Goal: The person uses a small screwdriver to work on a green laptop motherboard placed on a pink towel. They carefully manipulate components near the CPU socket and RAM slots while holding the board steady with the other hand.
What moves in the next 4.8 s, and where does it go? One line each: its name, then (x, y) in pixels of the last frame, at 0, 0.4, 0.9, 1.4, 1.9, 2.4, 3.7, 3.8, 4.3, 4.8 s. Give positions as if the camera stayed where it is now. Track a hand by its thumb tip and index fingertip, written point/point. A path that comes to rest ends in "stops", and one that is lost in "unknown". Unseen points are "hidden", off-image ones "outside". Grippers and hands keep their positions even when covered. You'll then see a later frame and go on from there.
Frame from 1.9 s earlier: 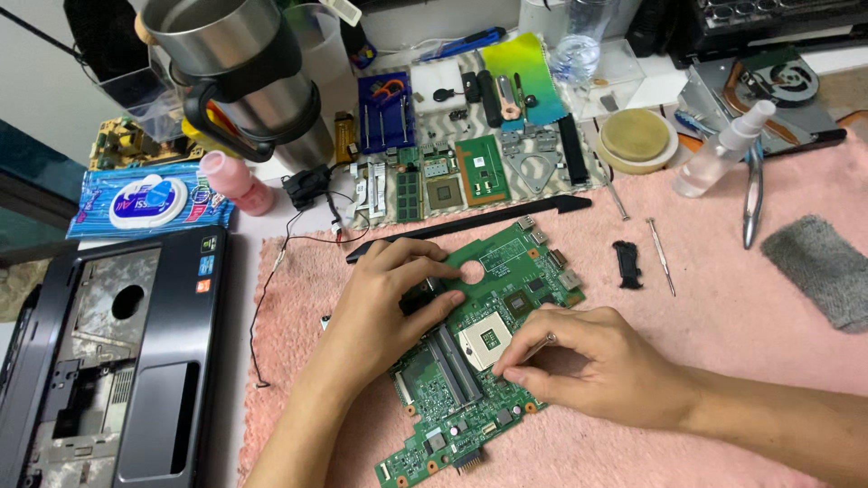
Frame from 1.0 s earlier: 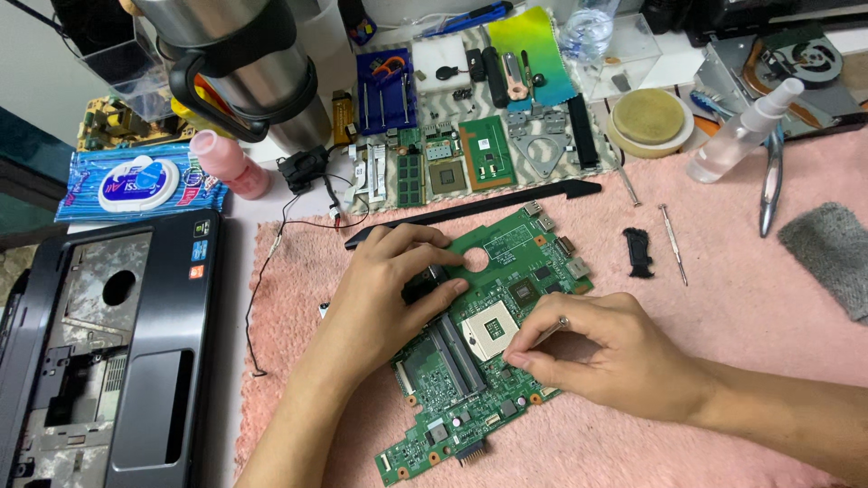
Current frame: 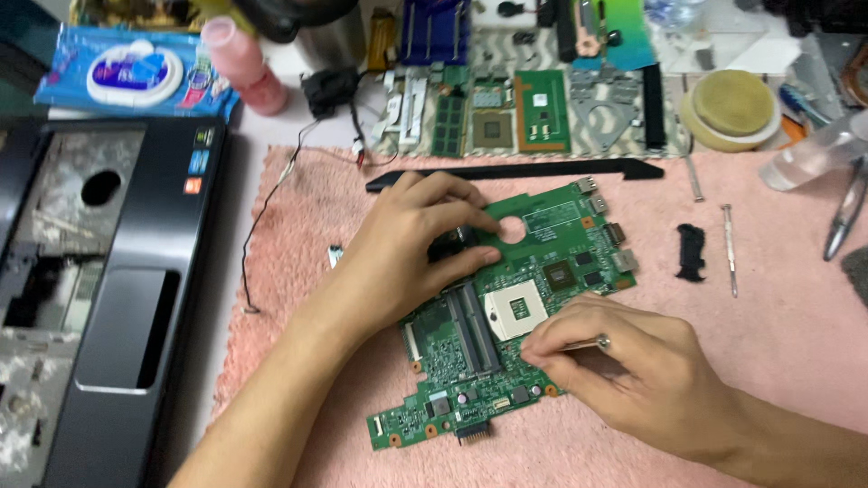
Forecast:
small silver screwdriver: (571, 346) (549, 362) (531, 313) (540, 310) (537, 345) (527, 320) (539, 329) (541, 338) (536, 321) (554, 300)
right hand: (538, 356)/(539, 351) (515, 369)/(517, 361) (507, 343)/(513, 340) (513, 342)/(519, 334) (508, 358)/(509, 352) (503, 345)/(511, 345) (511, 347)/(517, 346) (510, 353)/(517, 349) (513, 344)/(517, 345) (520, 336)/(525, 330)

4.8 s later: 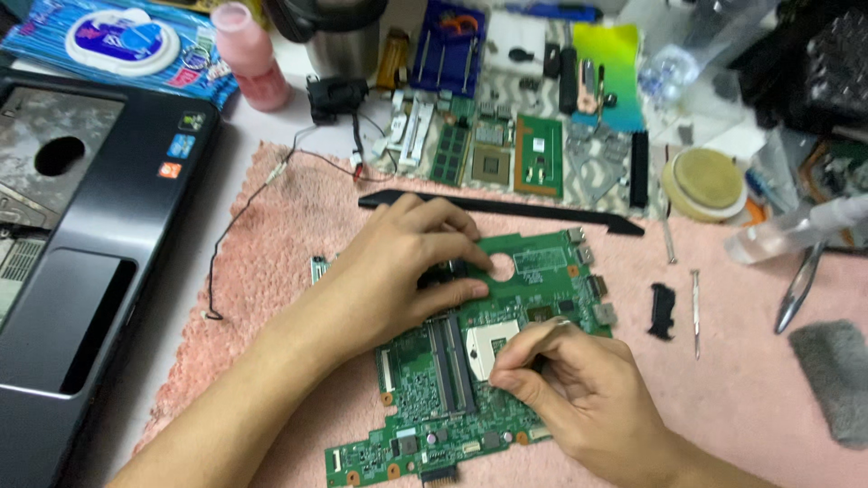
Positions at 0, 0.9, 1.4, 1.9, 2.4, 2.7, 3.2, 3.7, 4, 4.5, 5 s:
small silver screwdriver: (536, 343) (560, 359) (553, 368) (599, 386) (599, 407) (600, 410) (579, 414) (580, 406) (580, 402) (581, 401) (577, 406)
right hand: (499, 376)/(504, 370) (505, 386)/(534, 372) (505, 388)/(530, 378) (536, 397)/(575, 397) (536, 403)/(572, 413) (535, 399)/(569, 416) (520, 406)/(555, 420) (525, 407)/(556, 415) (524, 405)/(556, 412) (525, 403)/(558, 409) (522, 411)/(552, 414)

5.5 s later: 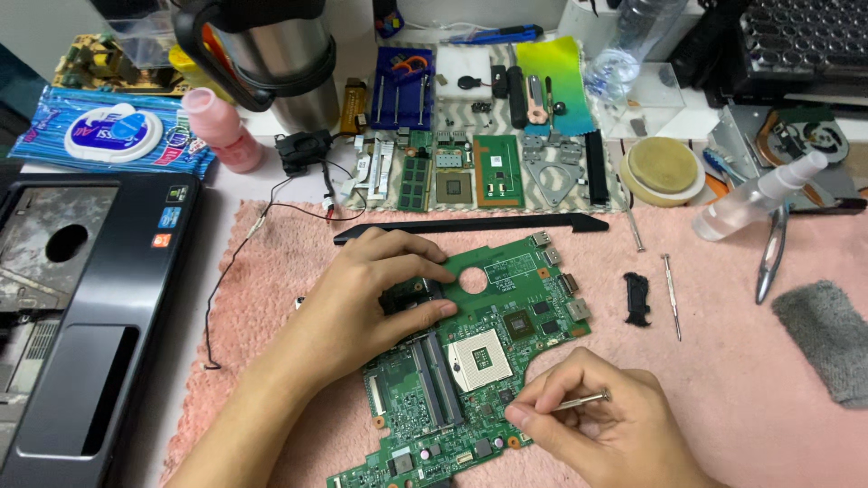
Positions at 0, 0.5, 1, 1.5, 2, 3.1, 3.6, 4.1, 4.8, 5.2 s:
small silver screwdriver: (566, 404) (590, 371) (566, 398) (569, 403) (567, 405) (571, 410) (573, 406) (577, 409) (579, 436) (587, 435)
right hand: (517, 415)/(544, 417) (551, 379)/(590, 375) (520, 408)/(547, 407) (522, 415)/(545, 417) (520, 415)/(542, 420) (521, 418)/(547, 424) (522, 419)/(547, 420) (524, 417)/(551, 420) (529, 445)/(544, 443) (535, 446)/(554, 438)

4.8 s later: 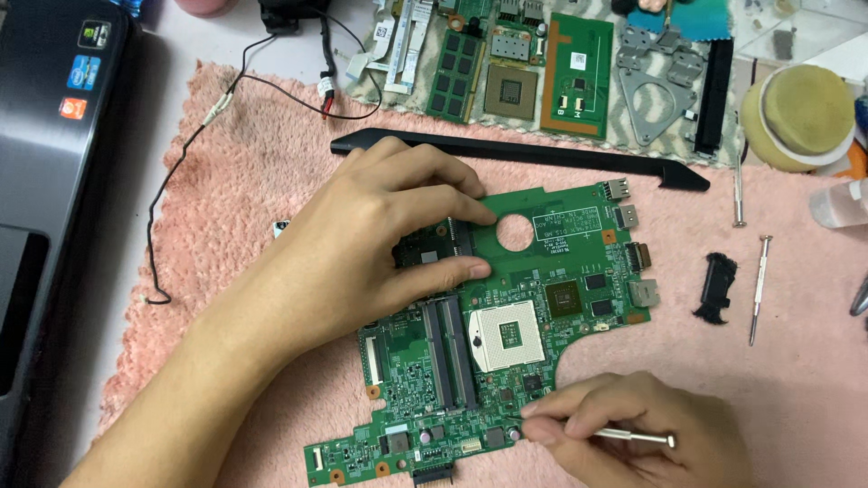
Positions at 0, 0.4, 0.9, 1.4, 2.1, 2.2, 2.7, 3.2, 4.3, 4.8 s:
green laptop motherboard: (469, 320) (465, 320) (464, 323) (462, 324) (463, 325) (465, 322) (469, 350) (458, 336) (441, 329) (446, 307)
small silver screwdriver: (604, 431) (612, 429) (596, 427) (590, 420) (596, 427) (608, 420) (653, 378) (669, 354) (716, 320) (699, 311)
left hand: (489, 274)/(491, 222) (489, 275)/(490, 226) (488, 277)/(490, 229) (485, 277)/(492, 229) (485, 277)/(491, 226) (485, 274)/(489, 219) (452, 219)/(491, 127) (465, 279)/(472, 213) (355, 261)/(402, 253) (361, 260)/(403, 255)
right hand: (541, 427)/(560, 431) (545, 426)/(571, 424) (535, 415)/(552, 425) (537, 407)/(553, 419) (540, 406)/(580, 401) (554, 406)/(592, 396) (597, 373)/(636, 375) (617, 355)/(649, 347) (668, 314)/(702, 313) (654, 306)/(684, 308)

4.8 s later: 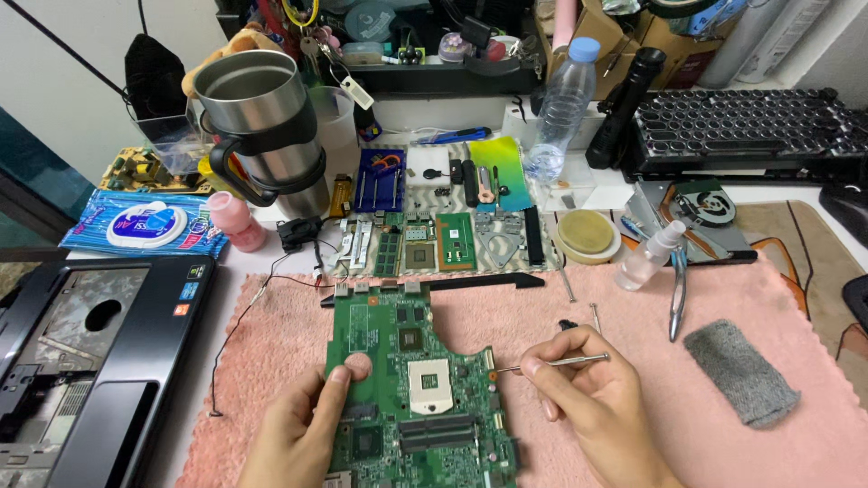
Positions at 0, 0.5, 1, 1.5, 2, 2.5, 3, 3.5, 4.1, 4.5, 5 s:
green laptop motherboard: (406, 403) (413, 386) (417, 386) (416, 384) (416, 437) (427, 429) (423, 403) (422, 401) stops
small silver screwdriver: (555, 362) (555, 367) (551, 394) (557, 398) (567, 406) (542, 396) (534, 390) (547, 406) (550, 417) (515, 386) (527, 383)
left hand: (343, 376)/(372, 371) (356, 352)/(374, 337) (424, 449)/(411, 398) (454, 445)/(442, 422) (445, 472)/(418, 431) (451, 457)/(429, 425) (444, 432)/(451, 429) (439, 428)/(451, 433) (432, 421)/(452, 423) (426, 432)/(451, 424) (425, 443)/(452, 433)
right hand: (528, 365)/(547, 362) (527, 372)/(549, 371) (524, 403)/(540, 397) (525, 412)/(542, 402) (538, 424)/(540, 401) (513, 405)/(515, 396) (502, 391)/(510, 394) (545, 420)/(522, 413) (547, 431)/(519, 430) (473, 392)/(480, 391) (491, 380)/(510, 390)

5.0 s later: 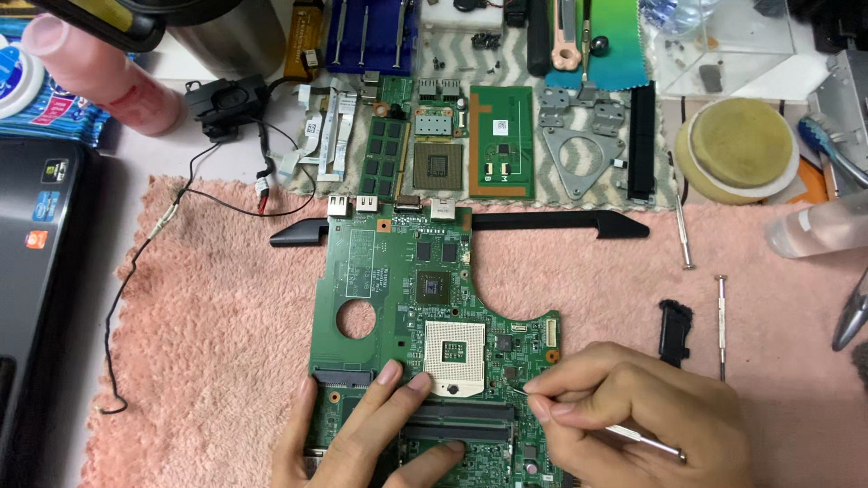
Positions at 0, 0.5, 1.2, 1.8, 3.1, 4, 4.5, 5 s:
right hand: (541, 399)/(577, 436) (526, 404)/(545, 420) (530, 403)/(554, 424) stops

